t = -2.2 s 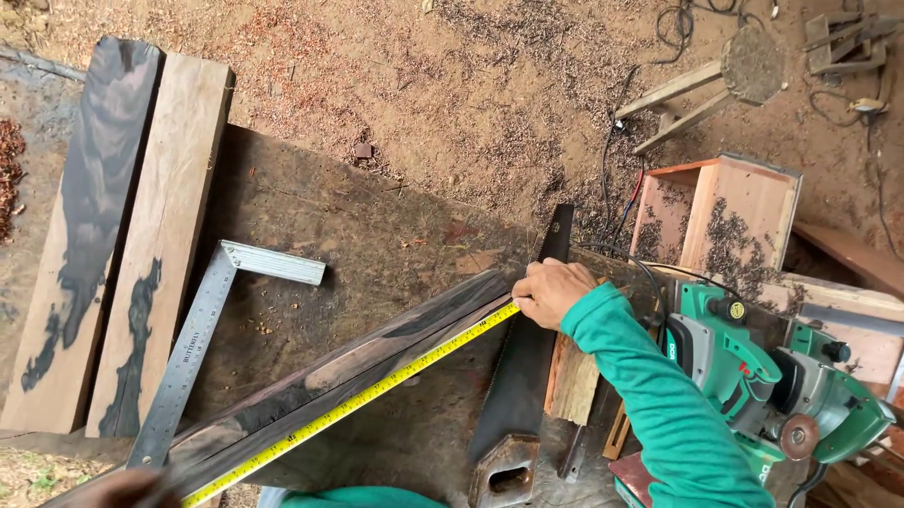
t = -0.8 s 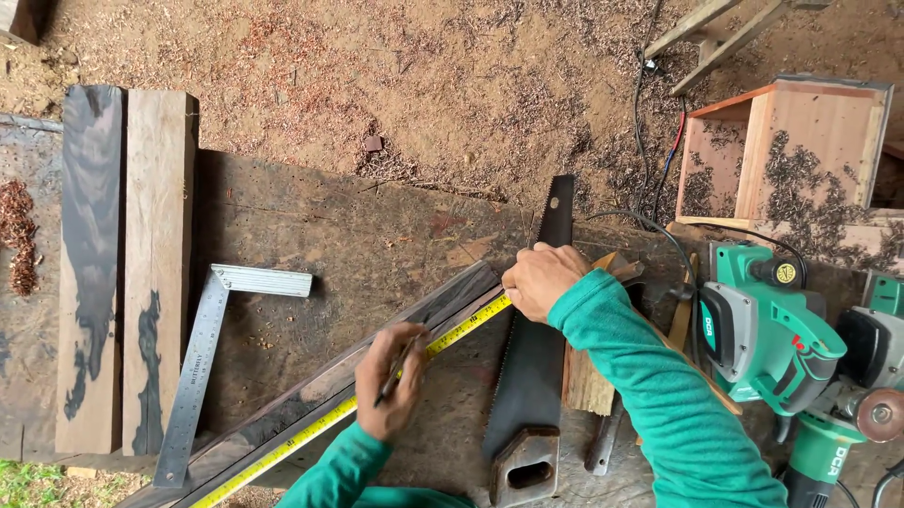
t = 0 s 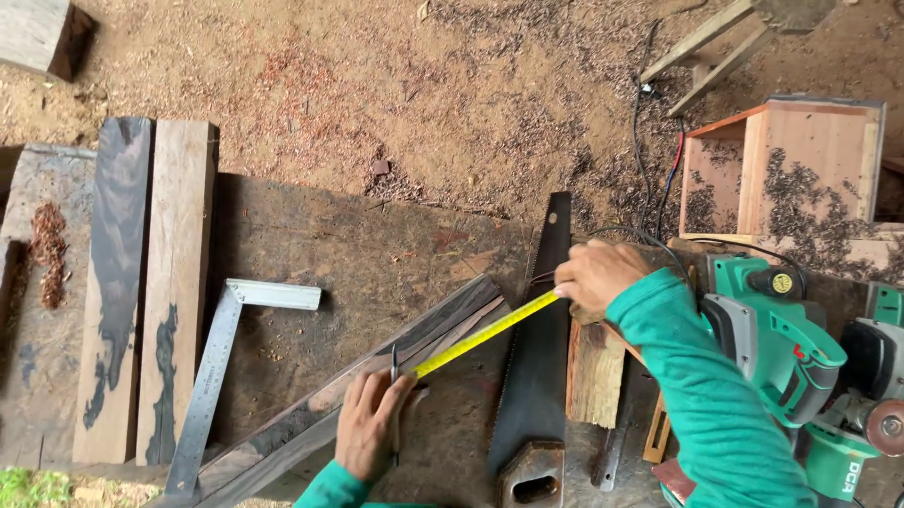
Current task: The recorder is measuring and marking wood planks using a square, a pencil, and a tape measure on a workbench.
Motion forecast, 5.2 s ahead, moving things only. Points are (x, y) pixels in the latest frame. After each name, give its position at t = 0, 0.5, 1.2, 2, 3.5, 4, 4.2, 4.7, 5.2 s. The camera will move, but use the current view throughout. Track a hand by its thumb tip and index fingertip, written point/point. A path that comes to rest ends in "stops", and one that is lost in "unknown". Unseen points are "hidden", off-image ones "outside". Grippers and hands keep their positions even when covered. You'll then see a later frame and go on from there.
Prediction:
orange tape measure with yellow blade: (548, 298) (537, 305) (515, 317) (510, 318) hidden (577, 438) stops
marking pen: (395, 395) (434, 375) (445, 371) (440, 369) (217, 442) (347, 351) (370, 415) (369, 442) (369, 441)
metal try square: (219, 346) (219, 346) (219, 346) (219, 346) (303, 367) (414, 340) (417, 328) stops
left hand: (416, 397)/(408, 374) (463, 374)/(446, 349) (467, 356)/(455, 344) (460, 361)/(452, 345) (235, 411)/(227, 387) (359, 362)/(361, 332) (396, 429)/(383, 384) (378, 441)/(382, 415) (388, 443)/(382, 416)
right hand: (560, 293)/(567, 291) (539, 301)/(546, 297) (523, 310)/(531, 304) (524, 308)/(528, 306) (527, 416)/(537, 391) (425, 411)/(426, 413) (415, 397)/(415, 390) (408, 393)/(403, 394) (410, 392)/(402, 395)

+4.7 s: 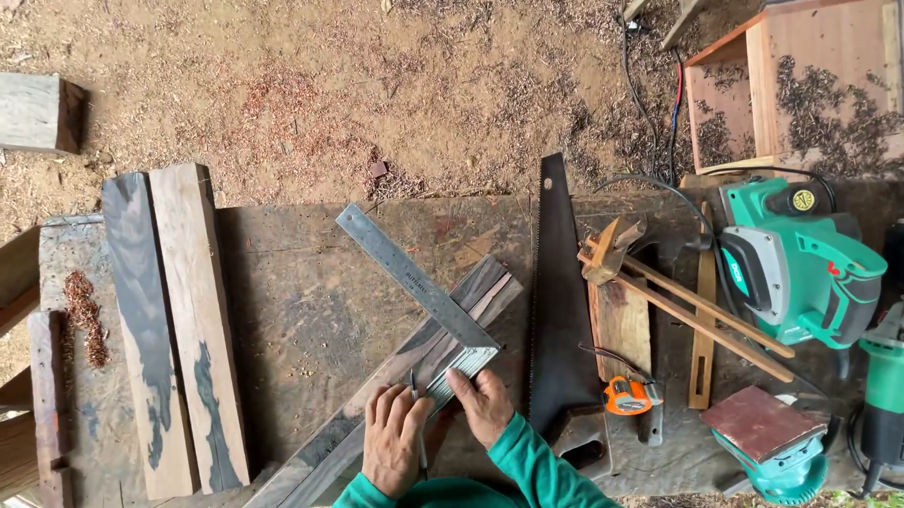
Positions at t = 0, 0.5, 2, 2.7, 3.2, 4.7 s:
marking pen: (420, 423) (419, 422) (447, 278) (465, 291) (378, 305) outside
metal try square: (445, 308) (445, 306) (466, 336) (458, 364) (449, 305) outside
left hand: (428, 422)/(428, 396) (439, 423)/(427, 396) (464, 290)/(459, 289) (478, 306)/(471, 302) (381, 306)/(388, 280) (126, 494)/(81, 502)
right hand: (452, 373)/(449, 377) (454, 372)/(448, 377) (450, 370)/(446, 390) (451, 377)/(449, 402) (468, 373)/(466, 382) outside

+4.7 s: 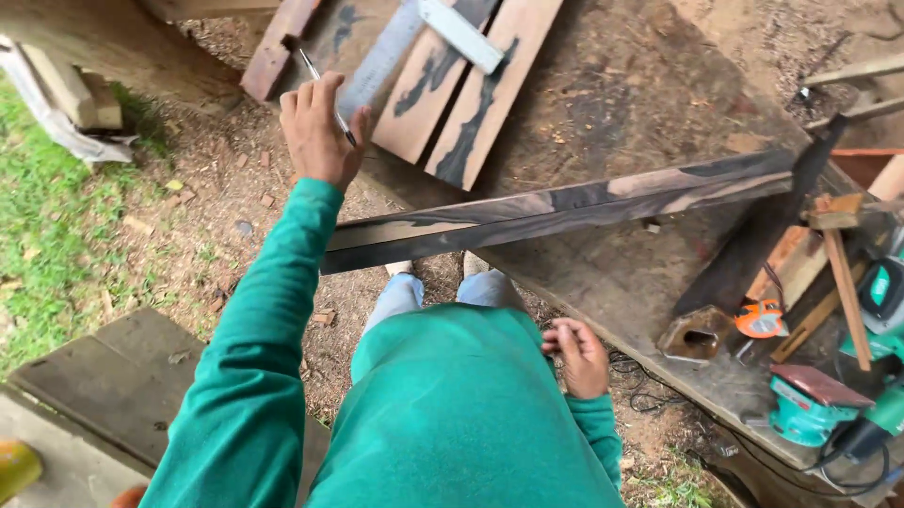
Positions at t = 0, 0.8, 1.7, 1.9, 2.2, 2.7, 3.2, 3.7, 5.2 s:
marking pen: (328, 97) (258, 285) (272, 318) (263, 324) (272, 320) (260, 340) (269, 332) (261, 309) (266, 340)
long dark streaked plank: (558, 222) (511, 251) (513, 253) (497, 271) (498, 268) (499, 266) (500, 271) (502, 252) (535, 211)
long dark plank with knot and pale patch: (551, 202) (551, 202) (551, 202) (551, 202) (551, 202) (551, 202) (551, 202) (551, 202) (544, 273)
left hand: (357, 112)/(335, 81) (271, 261)/(267, 255) (273, 279)/(281, 273) (272, 281)/(287, 287) (292, 277)/(298, 299) (276, 300)/(282, 304) (293, 322)/(278, 313) (287, 309)/(262, 294) (276, 294)/(286, 301)
right hand: (563, 329)/(553, 322) (733, 220)/(769, 209) (770, 196)/(753, 207) (760, 210)/(755, 213) (734, 204)/(748, 211) (759, 202)/(758, 211) (753, 230)/(757, 230) (770, 213)/(786, 196) (776, 210)/(773, 218)

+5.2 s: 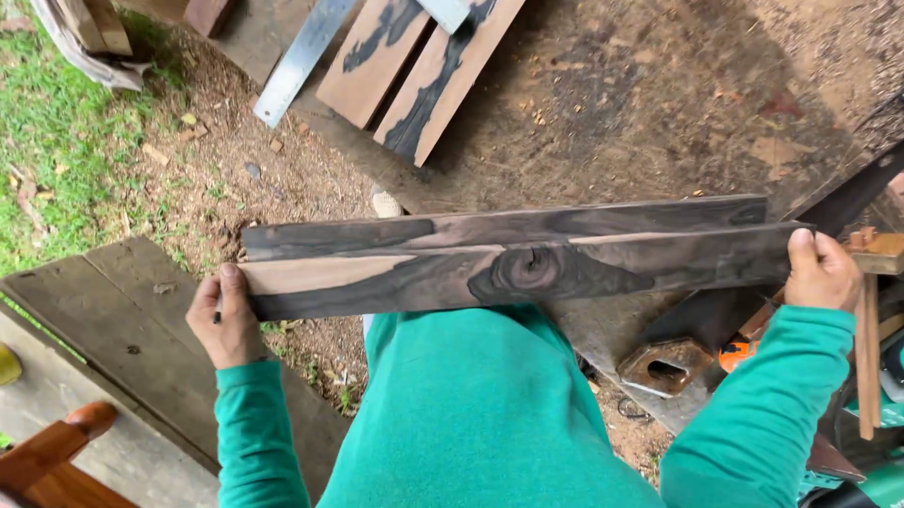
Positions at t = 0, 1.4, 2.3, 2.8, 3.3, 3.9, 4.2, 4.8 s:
marking pen: (218, 312) (252, 317) hidden hidden hidden (682, 289) (700, 280) (710, 269)
long dark plank with knot and pale patch: (525, 272) (502, 253) (527, 244) (508, 242) (503, 259) (494, 289) stops
left hand: (230, 267)/(245, 274) (255, 270)/(268, 264) (282, 253)/(295, 263) (281, 268)/(293, 256) unknown
right hand: (799, 240)/(796, 248) (729, 216)/(753, 196) (622, 298)/(628, 288) (642, 442)/(660, 431) (712, 330)/(746, 321) (705, 296)/(749, 232) stops

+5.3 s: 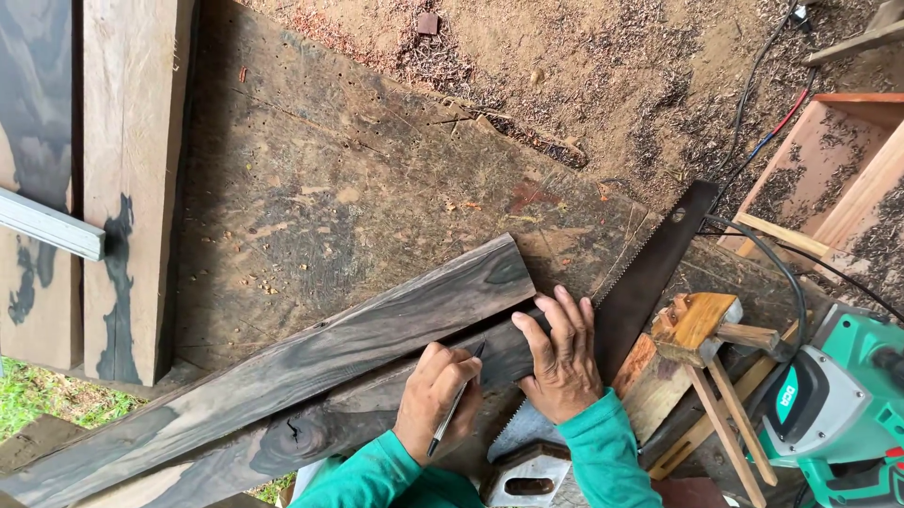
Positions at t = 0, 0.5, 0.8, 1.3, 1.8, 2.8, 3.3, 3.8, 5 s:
marking pen: (455, 401) (457, 399) (455, 398) (429, 393) (424, 392) (430, 393) (341, 440) hidden outside
long dark plank with knot and pale patch: (297, 433) (297, 433) (297, 433) (297, 433) (297, 433) (297, 433) (297, 433) hidden (301, 465)
left hand: (471, 387)/(479, 363) (476, 383)/(481, 362) (474, 381)/(479, 362) (465, 358)/(464, 353) (460, 358)/(457, 354) (463, 361)/(463, 357) (382, 391)/(381, 388) unknown
right hand: (523, 373)/(520, 316) (528, 370)/(520, 314) (530, 369)/(523, 314) (530, 370)/(519, 317) (530, 370)/(521, 318) (535, 372)/(525, 320) (540, 374)/(529, 320) (429, 423)/(413, 365) (281, 454)/(232, 421)

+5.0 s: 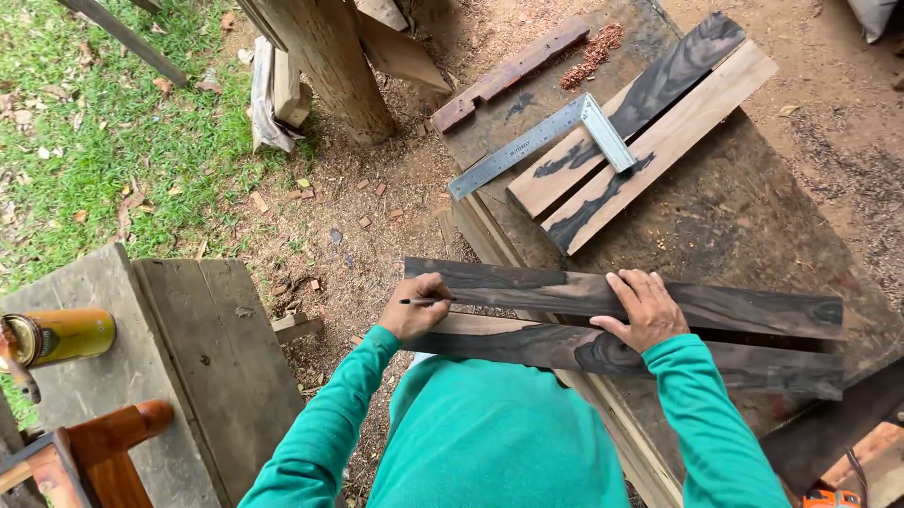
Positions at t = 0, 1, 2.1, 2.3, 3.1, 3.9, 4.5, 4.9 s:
marking pen: (422, 301) (426, 309) (406, 333) (417, 327) (440, 314) (439, 315) (388, 310) (379, 338)
metal try square: (548, 131) (548, 131) (548, 131) (555, 111) (665, 279) (647, 298) (627, 297) (498, 324)
long dark plank with knot and pale patch: (593, 350) (593, 350) (593, 350) (593, 350) (593, 350) (593, 350) (593, 350) (629, 350)
left hand: (445, 303)/(444, 297) (443, 310)/(443, 305) (432, 323)/(432, 316) (439, 317)/(438, 307) (455, 307)/(458, 293) (455, 308)/(457, 293) (400, 278)/(401, 269) (401, 310)/(400, 311)
right hand: (595, 320)/(613, 274) (594, 322)/(611, 276) (589, 196)/(610, 162) (594, 153)/(622, 115) (703, 295)/(724, 300) (684, 309)/(707, 317) (665, 307)/(690, 312) (545, 321)/(567, 298)

